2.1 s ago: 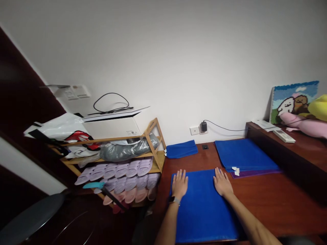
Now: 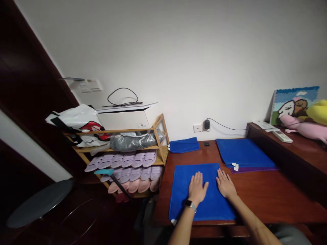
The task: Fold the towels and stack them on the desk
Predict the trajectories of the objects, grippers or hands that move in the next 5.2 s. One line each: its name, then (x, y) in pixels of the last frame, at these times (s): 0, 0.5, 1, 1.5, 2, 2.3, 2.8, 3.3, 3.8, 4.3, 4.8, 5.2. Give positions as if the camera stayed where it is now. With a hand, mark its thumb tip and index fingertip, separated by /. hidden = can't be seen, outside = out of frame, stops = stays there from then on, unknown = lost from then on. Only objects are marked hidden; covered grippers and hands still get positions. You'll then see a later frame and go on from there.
left hand: (205, 182)/(201, 173) (181, 185)/(177, 177) (216, 185)/(214, 175) (179, 193)/(175, 183) (180, 190)/(176, 182) (217, 191)/(214, 180) (178, 195)/(175, 185) (175, 197)/(173, 186) (213, 198)/(212, 186) (176, 202)/(174, 190) (182, 197)/(180, 185) (210, 184)/(208, 175)
right hand: (217, 178)/(218, 170) (218, 183)/(220, 174) (219, 189)/(220, 179) (220, 189)/(221, 180) (222, 200)/(224, 189) (222, 201)/(223, 189) (222, 201)/(223, 189) (220, 198)/(222, 187) (221, 199)/(222, 188) (221, 199)/(223, 188) (217, 185)/(219, 176) (218, 185)/(220, 176)

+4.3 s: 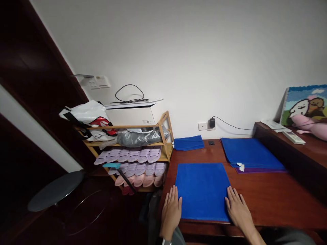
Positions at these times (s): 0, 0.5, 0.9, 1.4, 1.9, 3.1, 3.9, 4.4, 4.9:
left hand: (180, 198)/(178, 185) (186, 193)/(183, 181) (214, 182)/(212, 173) (186, 179)/(183, 172) (207, 177)/(204, 169) (200, 171)/(199, 163) (181, 165)/(179, 159) (212, 176)/(209, 168) (181, 180)/(179, 172)
right hand: (225, 198)/(227, 187) (221, 183)/(223, 174) (222, 184)/(224, 175) (220, 179)/(221, 171) (220, 175)/(221, 168) (217, 169)/(219, 162) (217, 168)/(219, 162) (218, 170)/(219, 163) (220, 170)/(221, 163)

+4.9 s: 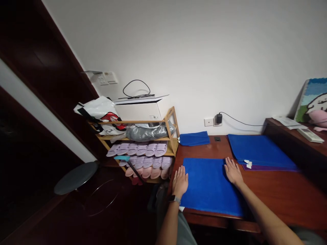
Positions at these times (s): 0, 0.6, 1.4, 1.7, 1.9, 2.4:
blue towel with white tag: (208, 184) (208, 184) (208, 184) (210, 190) (214, 192) (260, 202)
left hand: (187, 174)/(185, 166) (216, 183)/(215, 171) (174, 211)/(181, 199) (177, 214)/(182, 208) (180, 207)/(182, 203) (211, 156)/(213, 156)
right hand: (226, 166)/(227, 159) (229, 186)/(230, 177) (237, 212)/(232, 202) (251, 224)/(240, 214) (260, 221)/(249, 210) (308, 172)/(298, 169)

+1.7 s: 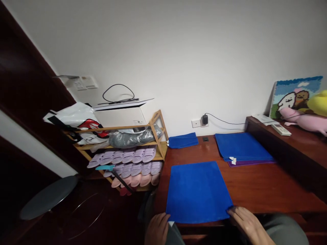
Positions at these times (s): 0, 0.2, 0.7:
blue towel with white tag: (197, 192) (200, 193) (240, 197)
left hand: (165, 221)/(170, 215) (166, 213)/(170, 209) (195, 157)/(197, 157)
right hand: (236, 219)/(225, 211) (242, 216)/(232, 206) (276, 164)/(270, 162)

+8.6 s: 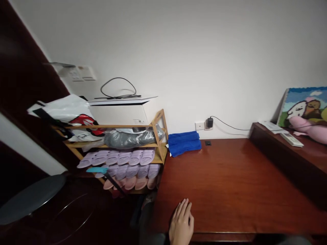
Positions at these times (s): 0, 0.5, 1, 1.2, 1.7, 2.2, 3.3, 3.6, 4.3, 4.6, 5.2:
blue towel with white tag: (184, 144) (184, 144) (184, 144) (184, 144) (184, 144) (199, 180) (208, 191) (205, 199) (215, 198) (217, 205) (218, 204)
left hand: (187, 215)/(192, 203) (188, 213)/(192, 202) (187, 213)/(193, 204) (184, 197)/(189, 193) (178, 160)/(178, 155) (197, 209)/(201, 207) (201, 203)/(201, 200) (177, 195)/(178, 192) (216, 220)/(215, 209) (205, 212)/(207, 209) (209, 212)/(207, 213)

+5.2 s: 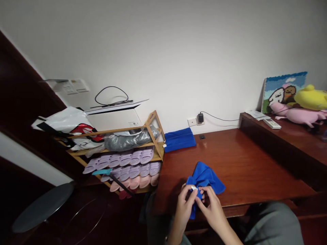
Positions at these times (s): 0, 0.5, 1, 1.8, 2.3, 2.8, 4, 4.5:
blue towel with white tag: (204, 182) (206, 202) (214, 207) (214, 193) (216, 175) (218, 160) (216, 176) (215, 178)
left hand: (197, 190)/(197, 192) (203, 198)/(208, 190) (181, 169)/(182, 170) (150, 179)/(149, 180) unknown
right hand: (198, 195)/(198, 190) (203, 196)/(198, 198) (222, 192)/(219, 189) unknown

